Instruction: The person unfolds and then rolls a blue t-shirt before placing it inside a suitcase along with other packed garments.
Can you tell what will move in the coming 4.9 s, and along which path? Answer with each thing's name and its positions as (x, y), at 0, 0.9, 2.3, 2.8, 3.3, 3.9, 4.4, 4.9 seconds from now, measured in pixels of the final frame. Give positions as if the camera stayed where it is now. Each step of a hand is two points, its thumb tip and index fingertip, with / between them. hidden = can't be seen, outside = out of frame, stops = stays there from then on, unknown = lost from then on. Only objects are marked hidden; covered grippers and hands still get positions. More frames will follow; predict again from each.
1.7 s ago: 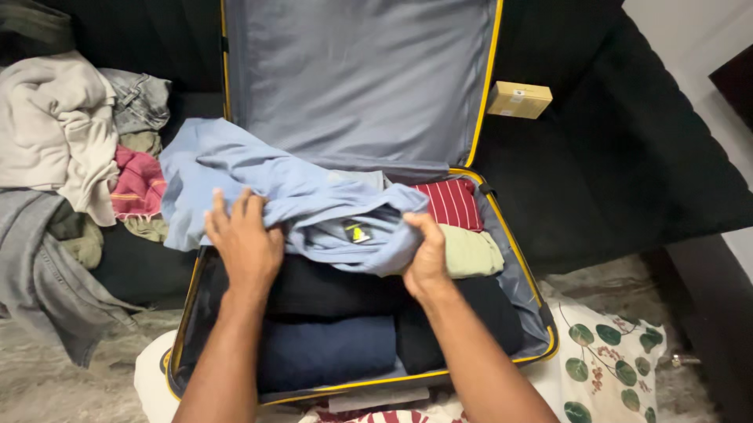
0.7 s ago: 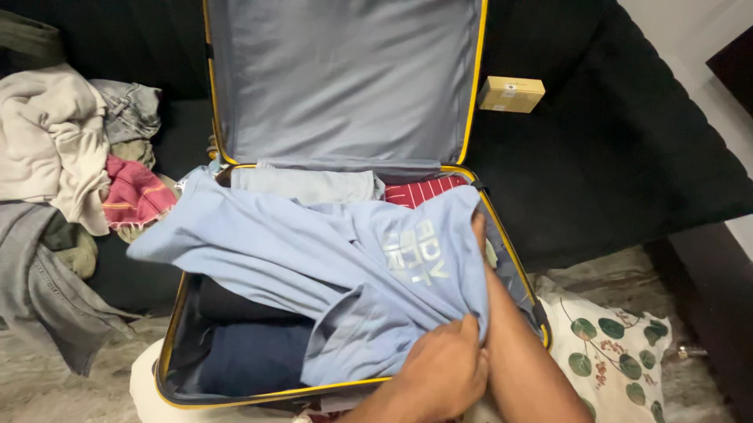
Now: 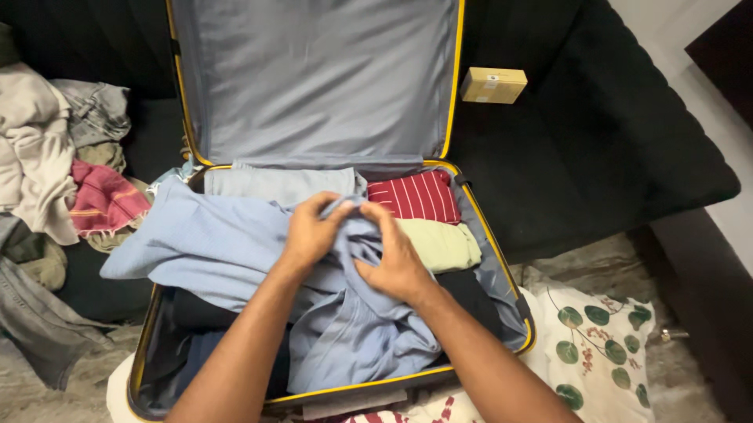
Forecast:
light blue t-shirt: (318, 276) (306, 275) (330, 268) (338, 275) (343, 302) (368, 304) (384, 305) (375, 296)
left hand: (351, 205)/(347, 201) (332, 220)/(318, 212) (346, 242)/(321, 232) (354, 260)/(335, 244) (464, 326)/(438, 320) (345, 298)/(324, 255) (352, 291)/(315, 289) (363, 213)/(350, 206)
right hand: (351, 259)/(366, 204) (359, 233)/(363, 220) (487, 198)/(447, 194) (495, 197)/(453, 188) (476, 201)/(442, 205) (480, 190)/(446, 191) (474, 189)/(442, 185) (430, 208)/(425, 188)

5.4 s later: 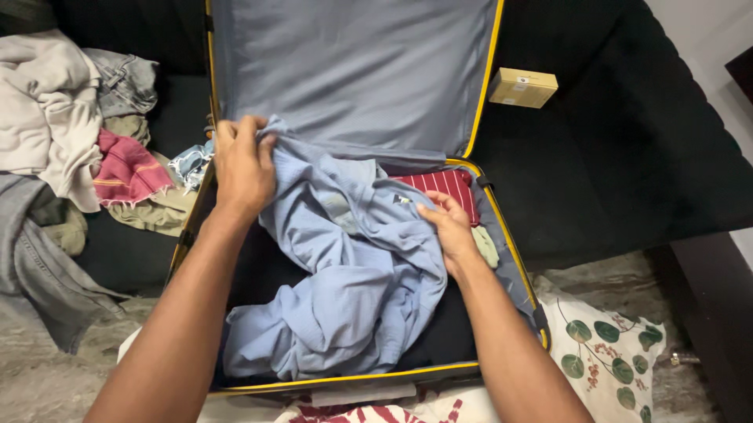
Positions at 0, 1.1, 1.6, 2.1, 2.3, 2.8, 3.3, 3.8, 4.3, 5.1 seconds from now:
light blue t-shirt: (347, 264) (339, 264) (326, 263) (329, 258) (335, 251) (341, 220) (336, 198) (330, 207) (326, 203) (322, 197)
left hand: (270, 136)/(265, 125) (254, 192)/(247, 164) (247, 165)/(201, 155) (194, 160)/(185, 142) (192, 158)/(185, 147) (241, 164)/(205, 163) (231, 176)/(232, 163) (226, 179)/(207, 175) (199, 87)/(187, 87) (255, 151)/(241, 155)
right hand: (420, 208)/(424, 194) (437, 199)/(449, 175) (391, 175)/(398, 172) (405, 175)/(407, 178) (409, 146)/(407, 145) (395, 65)/(388, 61) (390, 44)/(387, 40) (341, 140)/(358, 99) (354, 216)/(385, 178) (364, 217)/(394, 183)

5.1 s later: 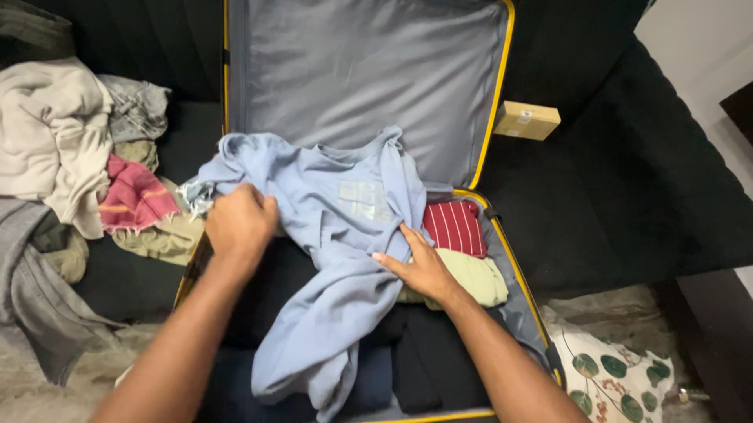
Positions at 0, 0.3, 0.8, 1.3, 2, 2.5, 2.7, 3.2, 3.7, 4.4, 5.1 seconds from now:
light blue t-shirt: (335, 241) (338, 238) (338, 255) (344, 253) (345, 259) (344, 264) (341, 274) (345, 284) (346, 289) (343, 280) (321, 273)
left hand: (271, 197)/(256, 200) (312, 228)/(291, 235) (311, 237)/(302, 217) (292, 243)/(292, 226) (284, 264)/(271, 273) (293, 305)/(273, 231) (281, 316)/(272, 245) (265, 362)/(249, 344) (201, 377)/(169, 348) (228, 199)/(192, 178) (136, 174)/(129, 179)
right hand: (377, 261)/(406, 225) (380, 251)/(406, 219) (354, 279)/(383, 296) (410, 296)/(400, 287) (447, 291)/(489, 282) (427, 325)/(459, 277) (458, 315)/(477, 273) (466, 336)/(480, 310) (524, 340)/(530, 303) (448, 240)/(464, 224) (416, 240)/(429, 236)

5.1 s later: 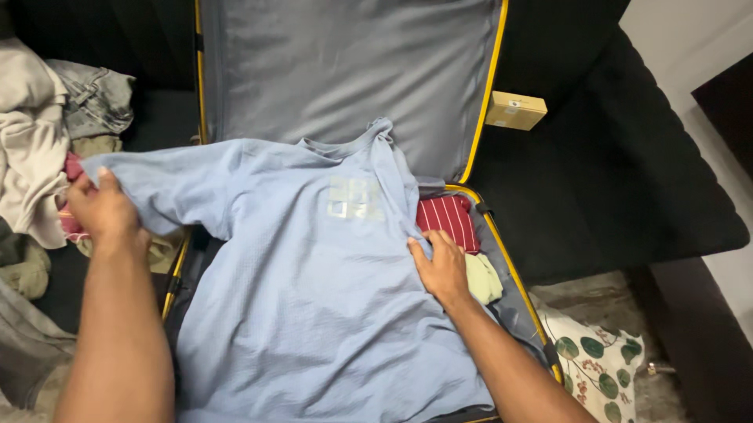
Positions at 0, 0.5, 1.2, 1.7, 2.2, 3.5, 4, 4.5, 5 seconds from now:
light blue t-shirt: (312, 276) (310, 274) (338, 263) (340, 249) (338, 227) (335, 243) (334, 250) (333, 245) (334, 253)
left hand: (106, 172)/(98, 177) (100, 182)/(94, 174) (280, 135)/(278, 121) (297, 117)/(288, 115) (295, 69)/(291, 64) (384, 207)/(341, 177) (386, 219)/(349, 184) (496, 364)/(491, 333) (486, 351)/(478, 346)
right hand: (411, 242)/(423, 237) (409, 242)/(421, 239) (394, 154)/(406, 138) (397, 115)/(398, 117) (410, 100)/(406, 93) (445, 148)/(451, 137) (481, 170)/(495, 162) (479, 180)/(486, 175) (520, 167)/(534, 158)

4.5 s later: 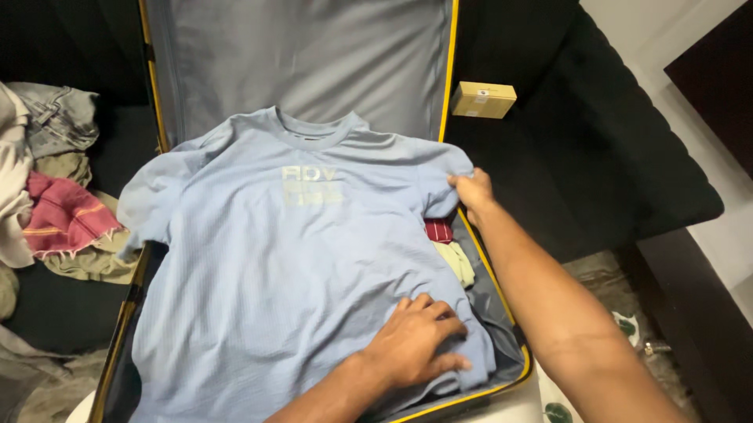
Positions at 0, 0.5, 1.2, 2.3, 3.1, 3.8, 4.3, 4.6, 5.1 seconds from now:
light blue t-shirt: (300, 258) (301, 266) (301, 268) (302, 270) (304, 275) (306, 291) stops
left hand: (467, 370)/(462, 336) (456, 357)/(449, 352) (477, 385)/(480, 373) (469, 386)/(452, 326) (465, 386)/(455, 320) (478, 389)/(454, 314) (464, 357)/(451, 315) (456, 353)/(439, 346) (448, 397)/(460, 372)
right hand: (449, 177)/(456, 171) (488, 161)/(502, 149) (437, 222)/(444, 236) (474, 234)/(477, 217) (496, 360)/(496, 321) (505, 393)/(514, 333) (539, 379)/(559, 358) (499, 386)/(506, 358) (371, 263)/(383, 243)

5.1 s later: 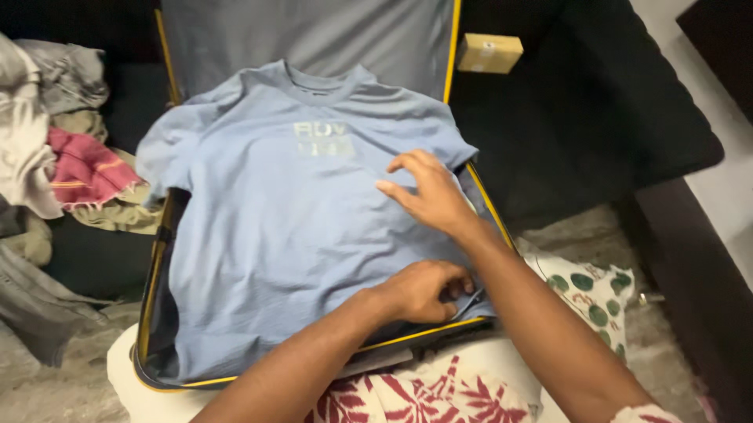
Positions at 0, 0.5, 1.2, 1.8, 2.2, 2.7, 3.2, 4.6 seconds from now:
light blue t-shirt: (318, 217) (316, 212) (315, 207) (288, 191) (282, 172) (289, 179) (306, 194) (306, 197)
left hand: (451, 311)/(463, 291) (173, 139)/(144, 149) (137, 167)/(128, 179) (90, 154)/(83, 148) (106, 145)/(92, 133) (155, 156)/(98, 145) (121, 169)/(107, 165) (296, 173)/(278, 149)
right hand: (381, 189)/(392, 172) (330, 188)/(345, 158) (325, 137)/(343, 137) (229, 81)/(227, 62) (226, 21)/(231, 18) (223, 57)/(217, 31) (307, 110)/(307, 87) (386, 124)/(388, 100)

